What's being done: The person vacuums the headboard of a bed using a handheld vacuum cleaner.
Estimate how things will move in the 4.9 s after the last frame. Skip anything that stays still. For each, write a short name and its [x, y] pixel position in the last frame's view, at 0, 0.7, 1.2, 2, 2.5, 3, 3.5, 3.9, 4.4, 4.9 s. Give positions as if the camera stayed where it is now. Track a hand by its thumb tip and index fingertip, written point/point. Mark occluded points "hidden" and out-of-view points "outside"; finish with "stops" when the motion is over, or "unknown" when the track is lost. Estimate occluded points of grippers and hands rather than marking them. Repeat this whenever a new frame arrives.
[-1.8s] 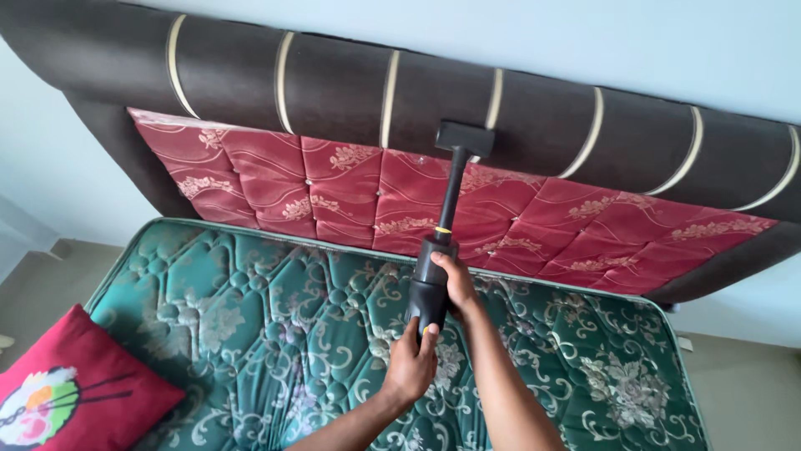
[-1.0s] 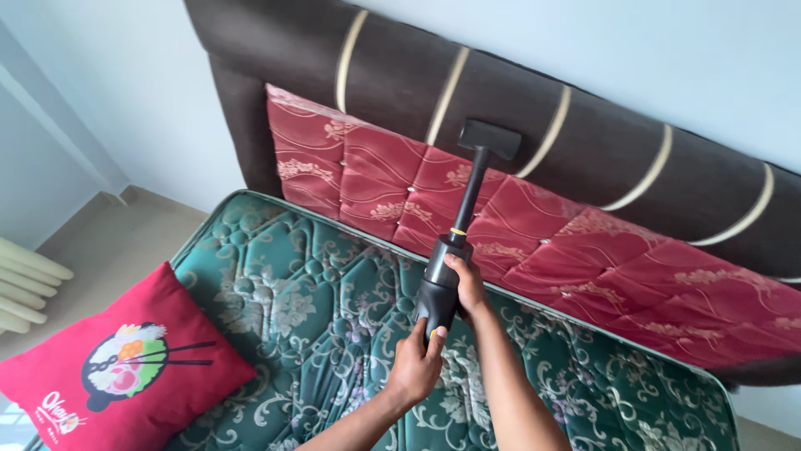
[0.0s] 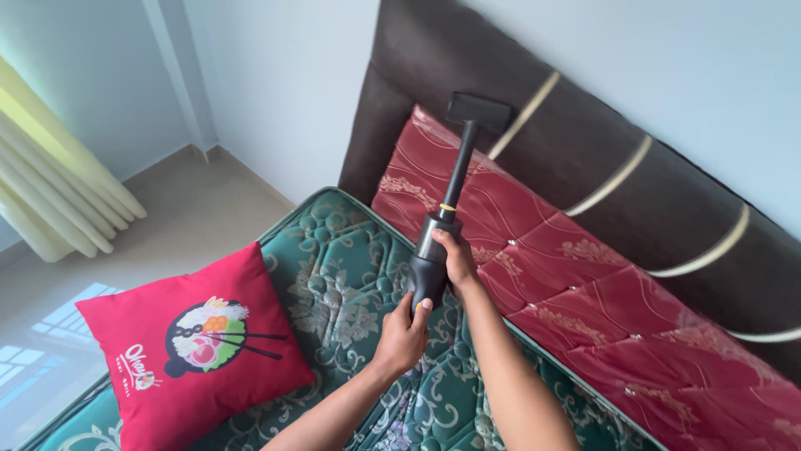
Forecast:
black handheld vacuum cleaner: [443, 219] [391, 184] [440, 239] [570, 354] [596, 370] [625, 390] [660, 416] [628, 393] [555, 329] [484, 268]
left hand: [429, 300]/[427, 298] [386, 247]/[393, 260] [425, 323]/[425, 325] [545, 445]/[530, 432] outside/[549, 439] outside outside outside [535, 419]/[517, 403] [467, 352]/[456, 347]
right hand: [437, 230]/[431, 228] [386, 189]/[385, 199] [432, 251]/[425, 249] [559, 364]/[549, 352] [583, 379]/[567, 369] [611, 399]/[593, 388] [647, 426]/[627, 413] [614, 400]/[596, 390] [546, 340]/[532, 331] [476, 281]/[466, 274]

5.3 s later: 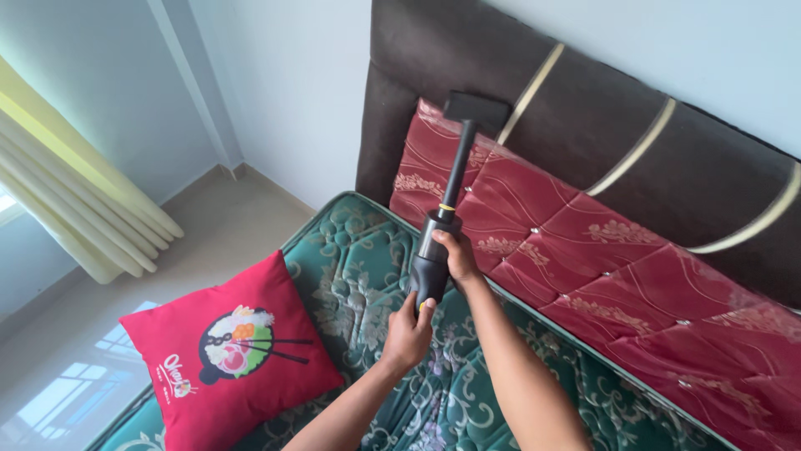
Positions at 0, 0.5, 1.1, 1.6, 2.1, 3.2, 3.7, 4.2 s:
black handheld vacuum cleaner: [443, 220] [402, 193] [404, 213] [518, 297] [627, 364] [669, 370] [602, 333] [527, 276]
left hand: [433, 299]/[423, 292] [396, 265]/[397, 275] [399, 288]/[405, 298] [496, 382]/[490, 387] [598, 450]/[578, 432] outside/[624, 441] [577, 414]/[563, 403] [508, 358]/[502, 355]
right hand: [439, 233]/[435, 222] [395, 201]/[392, 199] [397, 224]/[394, 224] [508, 308]/[500, 304] [610, 370]/[596, 362] [651, 378]/[642, 364] [589, 344]/[581, 332] [518, 292]/[514, 277]

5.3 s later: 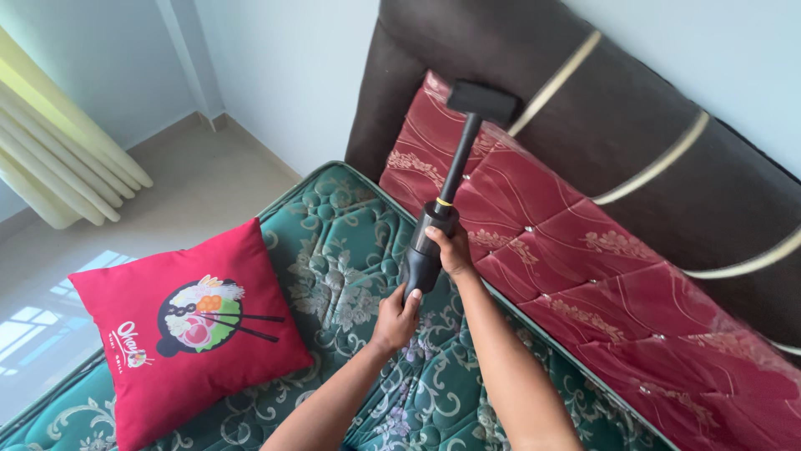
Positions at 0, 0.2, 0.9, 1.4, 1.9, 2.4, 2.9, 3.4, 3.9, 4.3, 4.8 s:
black handheld vacuum cleaner: [441, 213] [427, 199] [408, 166] [397, 183] [487, 283] [586, 362] [638, 400] [625, 385] [550, 314] [495, 271] [452, 230]
left hand: [419, 291]/[418, 298] [409, 275]/[412, 283] [385, 230]/[395, 249] [377, 246]/[391, 265] [446, 345]/[436, 353] [531, 419]/[516, 414] outside [573, 450]/[555, 435] [513, 380]/[499, 373] [469, 338]/[456, 341] [430, 296]/[422, 298]
right hand: [430, 229]/[433, 211] [417, 214]/[418, 197] [391, 177]/[405, 172] [379, 193]/[399, 191] [462, 289]/[483, 282] [558, 361]/[578, 356] [609, 399]/[625, 387] [599, 388]/[615, 378] [526, 321]/[547, 310] [475, 279]/[497, 269] [432, 239]/[457, 227]

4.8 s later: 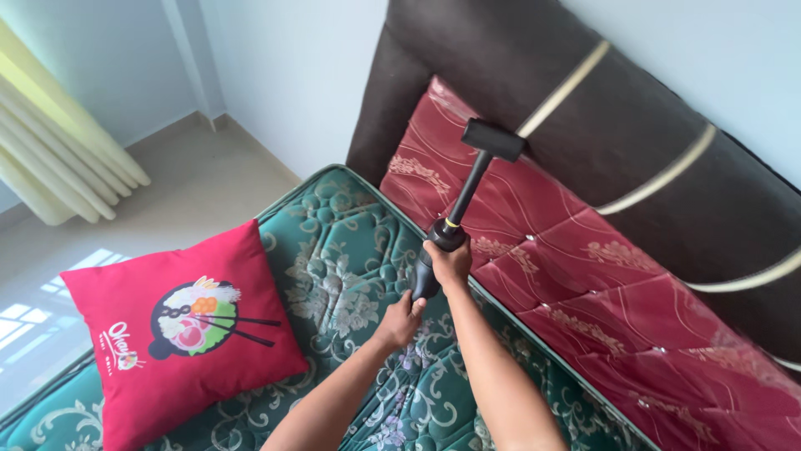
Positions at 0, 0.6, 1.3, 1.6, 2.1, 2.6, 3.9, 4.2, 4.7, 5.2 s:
black handheld vacuum cleaner: [447, 233] [414, 196] [401, 160] [394, 152] [434, 189] [436, 170] [432, 219] [462, 249] [487, 280] [535, 322]
left hand: [423, 299]/[416, 301] [397, 260]/[394, 265] [386, 218]/[400, 226] [381, 205]/[399, 215] [410, 253]/[427, 271] [408, 234]/[432, 262] [415, 272]/[403, 285] [447, 308]/[437, 318] [476, 344]/[458, 354] [524, 393]/[500, 397]
right hand: [426, 242]/[452, 231] [392, 207]/[419, 194] [377, 170]/[413, 162] [379, 172]/[405, 152] [415, 216]/[458, 187] [423, 205]/[458, 165] [410, 237]/[422, 233] [439, 267]/[451, 259] [464, 296]/[474, 289] [508, 335]/[511, 325]

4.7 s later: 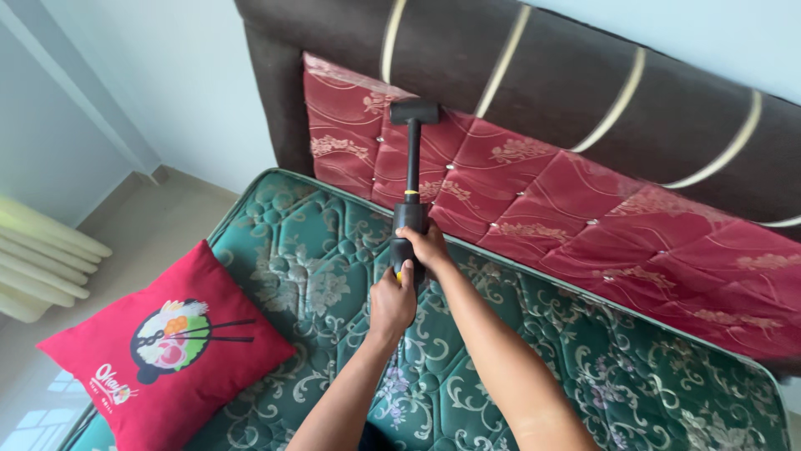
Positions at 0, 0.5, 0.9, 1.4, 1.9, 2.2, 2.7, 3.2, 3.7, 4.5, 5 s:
black handheld vacuum cleaner: [411, 209] [462, 229] [510, 248] [578, 269] [626, 285] [675, 301] [713, 317] [721, 317] [760, 328] outside outside
left hand: [408, 260]/[403, 277] [461, 286]/[450, 299] [511, 305]/[497, 316] [581, 328]/[564, 336] [635, 347]/[609, 352] [684, 364]/[654, 366] [732, 387]/[720, 395] [730, 388]/[718, 391] [770, 403]/[755, 404] outside outside
right hand: [400, 231]/[411, 224] [448, 250]/[453, 243] [492, 264]/[496, 258] [557, 286]/[559, 276] [600, 301]/[603, 291] [649, 315]/[648, 307] [687, 333]/[680, 321] [703, 335]/[694, 321] [746, 349]/[735, 332] [795, 372]/[780, 354] outside

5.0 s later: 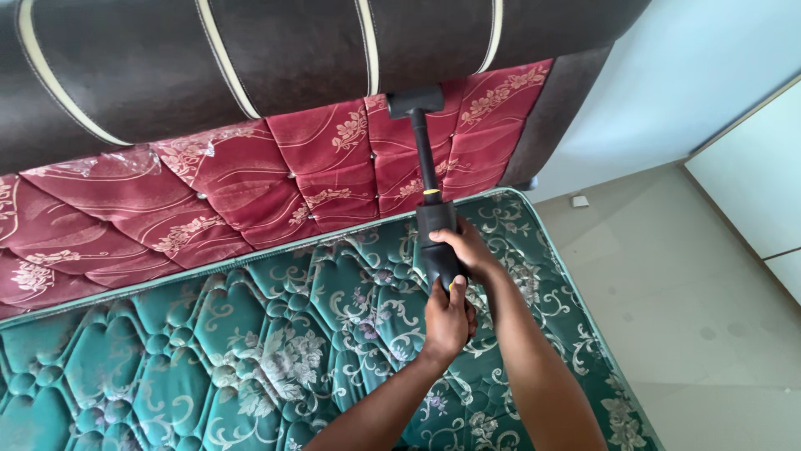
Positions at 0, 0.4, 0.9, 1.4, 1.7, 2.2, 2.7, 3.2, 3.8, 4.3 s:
black handheld vacuum cleaner: [434, 209] [461, 203] [481, 193] [508, 185] [519, 181] [542, 179] [541, 178] [526, 174] [515, 170] [524, 176]
left hand: [459, 277]/[461, 282] [482, 268]/[482, 273] [505, 255]/[503, 266] [532, 246]/[527, 255] [542, 242]/[535, 251] [560, 236]/[550, 251] [556, 234]/[544, 250] [524, 214]/[527, 231] [525, 168]/[518, 187] [546, 187]/[535, 185]
right hand: [434, 234]/[432, 222] [459, 226]/[459, 217] [481, 214]/[476, 210] [506, 204]/[500, 200] [518, 201]/[510, 195] [539, 196]/[531, 197] [538, 195]/[529, 198] [531, 226]/[538, 234] [532, 212]/[530, 199] [521, 239]/[540, 208]

